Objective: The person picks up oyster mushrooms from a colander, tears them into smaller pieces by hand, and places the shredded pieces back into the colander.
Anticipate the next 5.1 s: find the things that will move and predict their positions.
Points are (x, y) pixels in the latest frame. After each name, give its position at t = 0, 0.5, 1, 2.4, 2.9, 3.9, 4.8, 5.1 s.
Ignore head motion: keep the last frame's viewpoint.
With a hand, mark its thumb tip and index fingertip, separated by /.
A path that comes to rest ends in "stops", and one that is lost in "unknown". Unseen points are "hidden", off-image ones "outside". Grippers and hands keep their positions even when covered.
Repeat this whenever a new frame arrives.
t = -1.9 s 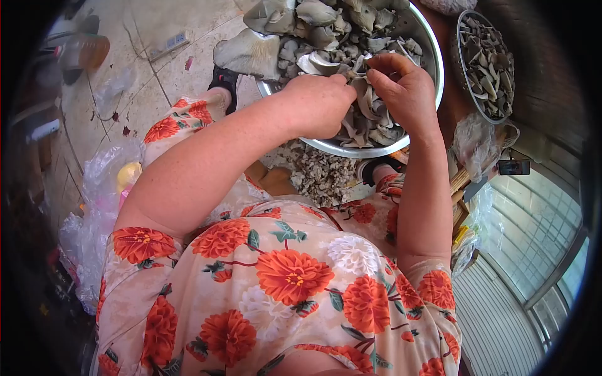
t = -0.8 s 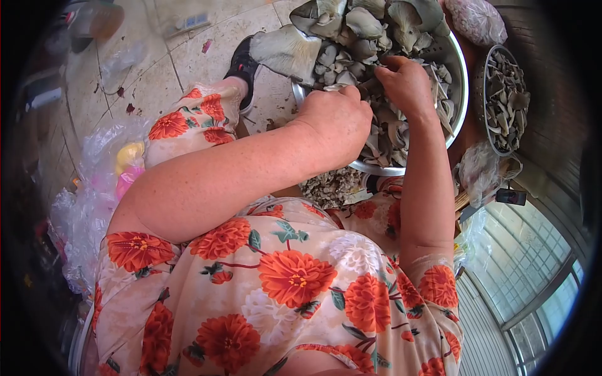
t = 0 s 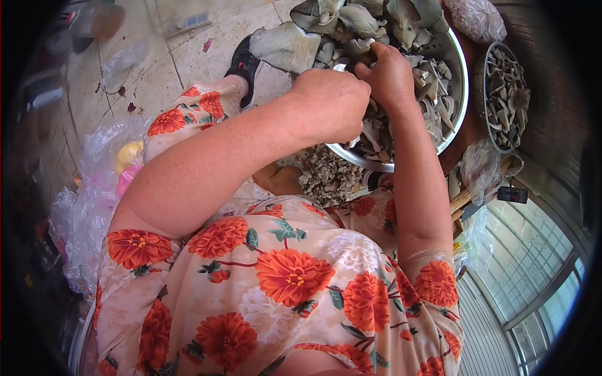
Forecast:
grey oyster mushroom: (359, 47) (385, 85) (428, 117) (429, 118) (421, 100) (390, 116) hidden hidden
left hand: (348, 120)/(343, 102) (363, 67)/(353, 46) (430, 110)/(425, 98) (424, 117)/(414, 104) (417, 108)/(410, 86) (398, 117)/(396, 103) (380, 67)/(370, 59) (400, 72)/(393, 74)
right hand: (362, 66)/(371, 47) (406, 104)/(401, 94) (445, 138)/(440, 122) (443, 113)/(438, 113) (432, 121)/(428, 113) (440, 114)/(432, 107) (401, 127)/(405, 111) (425, 131)/(427, 115)

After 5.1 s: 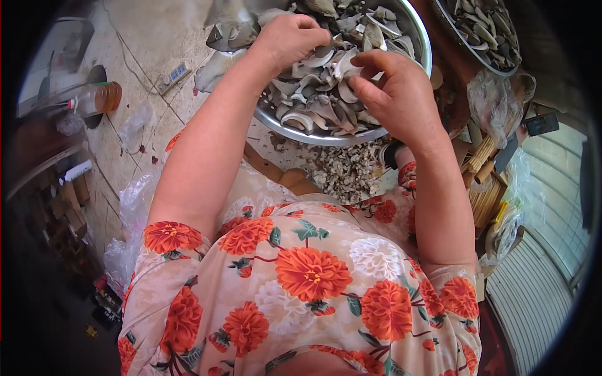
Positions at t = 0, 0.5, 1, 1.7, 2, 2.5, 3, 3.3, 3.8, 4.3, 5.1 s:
small grey oyster mushroom: (323, 49) (341, 70) (329, 39) hidden hidden hidden hidden hidden hidden hidden hidden
small grey oyster mushroom: hidden hidden hidden hidden (353, 30) (359, 67) (331, 24) hidden hidden hidden hidden
round grey oyster mushroom: hidden hidden hidden hidden hidden hidden hidden hidden (292, 28) (356, 52) (376, 55)
left hand: (321, 39)/(320, 44) (340, 54)/(340, 56) (314, 25)/(322, 29) (319, 38)/(306, 38) (344, 33)/(343, 34) (359, 69)/(357, 60) (325, 16)/(330, 16) (328, 42)/(324, 31) (291, 32)/(283, 12) (352, 75)/(353, 48) (358, 69)/(353, 57)
right hand: (360, 81)/(361, 64) (352, 56)/(348, 56) (411, 28)/(398, 27) (359, 86)/(357, 76) (384, 73)/(380, 62) (363, 55)/(361, 62) (413, 30)/(399, 30) (397, 52)/(393, 48) (379, 69)/(378, 58) (375, 44)/(368, 43) (397, 45)/(385, 46)

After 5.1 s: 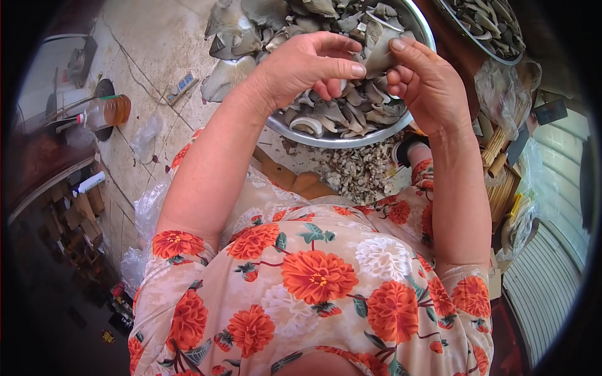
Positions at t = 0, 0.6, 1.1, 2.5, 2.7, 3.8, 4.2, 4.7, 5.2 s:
round grey oyster mushroom: (378, 55) (361, 44) (321, 25) hidden hidden hidden hidden hidden hidden
broad grey oyster mushroom: hidden hidden hidden hidden (293, 42) (358, 42) (358, 73) (350, 54) (358, 72)
left hand: (361, 71)/(356, 58) (353, 48)/(358, 45) (320, 19)/(329, 22) (328, 45)/(330, 32) (301, 28)/(297, 19) (338, 44)/(355, 37) (353, 80)/(352, 60) (329, 32)/(334, 30) (360, 82)/(353, 72)
right hand: (399, 43)/(387, 45) (376, 51)/(370, 54) (388, 38)/(380, 41) (364, 76)/(363, 63) (371, 68)/(370, 58) (383, 45)/(376, 43) (364, 65)/(365, 67) (385, 45)/(378, 53) (377, 51)/(365, 52)

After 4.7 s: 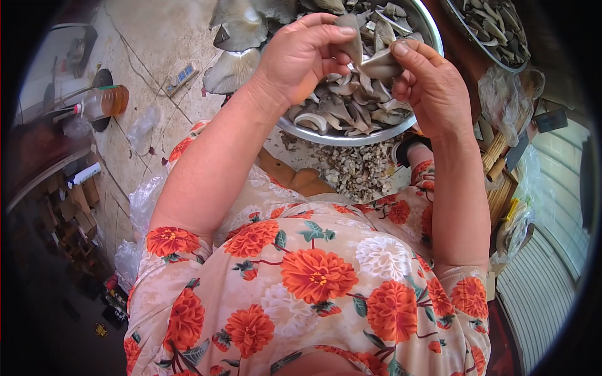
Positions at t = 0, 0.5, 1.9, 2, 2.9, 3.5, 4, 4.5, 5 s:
broad grey oyster mushroom: (363, 53) (369, 71) (346, 48) (342, 47) (358, 63) hidden hidden hidden hidden
left hand: (343, 28)/(348, 27) (371, 81)/(363, 70) (342, 25)/(348, 33) (336, 23)/(342, 31) (369, 45)/(372, 50) (376, 53)/(372, 49) (290, 35)/(280, 19) (353, 47)/(349, 25) (353, 50)/(350, 35)
right hand: (399, 46)/(390, 53) (390, 51)/(376, 52) (390, 43)/(383, 48) (399, 41)/(390, 45) (390, 71)/(393, 66) (362, 162)/(346, 145) (340, 156)/(334, 143) (369, 65)/(371, 57) (370, 54)/(363, 49)

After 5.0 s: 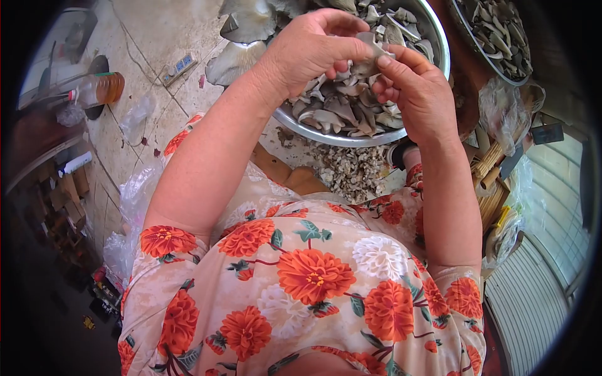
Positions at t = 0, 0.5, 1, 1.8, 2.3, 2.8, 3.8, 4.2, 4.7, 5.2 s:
small pale oyster mushroom: (370, 52) (374, 59) (392, 23) hidden hidden hidden hidden hidden hidden hidden
small grey oyster mushroom: hidden hidden hidden hidden hidden hidden (403, 39) (395, 58) (393, 48) hidden
left hand: (369, 52)/(364, 36) (370, 47)/(370, 48) (370, 12)/(370, 5) (358, 43)/(347, 34) (311, 17)/(309, 7) (307, 56)/(311, 39) (363, 48)/(372, 35) (389, 70)/(389, 51) (364, 12)/(372, 8) (356, 22)/(365, 13)
right hand: (385, 57)/(376, 51) (391, 53)/(385, 50) (444, 46)/(438, 35) (412, 62)/(405, 50) (413, 62)/(405, 50) (389, 69)/(381, 61) (413, 47)/(408, 45) (400, 68)/(401, 52) (408, 54)/(404, 47) (436, 50)/(432, 36)

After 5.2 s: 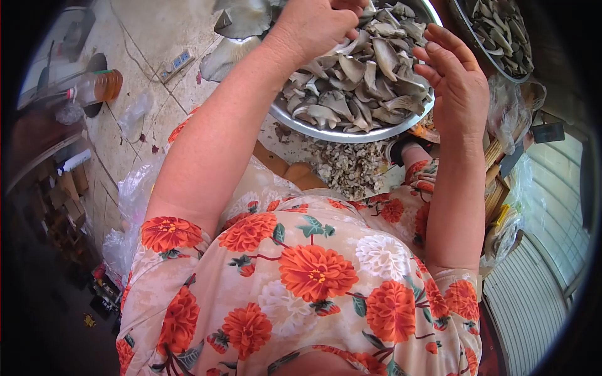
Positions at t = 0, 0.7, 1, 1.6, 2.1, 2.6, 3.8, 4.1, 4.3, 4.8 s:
grey-brown oyster mushroom cluster: hidden hidden hidden hidden (294, 33) (360, 41) (369, 47) (365, 42) stops
left hand: (353, 16)/(363, 7) (309, 53)/(307, 39) (309, 51)/(306, 47) (278, 48)/(284, 31) (289, 46)/(285, 28) (352, 39)/(352, 20) (366, 46)/(365, 34) (374, 44)/(367, 29) (372, 42)/(363, 19) (383, 52)/(368, 18)
right hand: (435, 45)/(432, 31) (388, 58)/(382, 48) (384, 62)/(377, 54) (377, 71)/(372, 62) (372, 78)/(368, 66) (391, 51)/(389, 35) (403, 45)/(400, 37) (386, 50)/(390, 40) (402, 44)/(399, 38) (390, 47)/(393, 36)

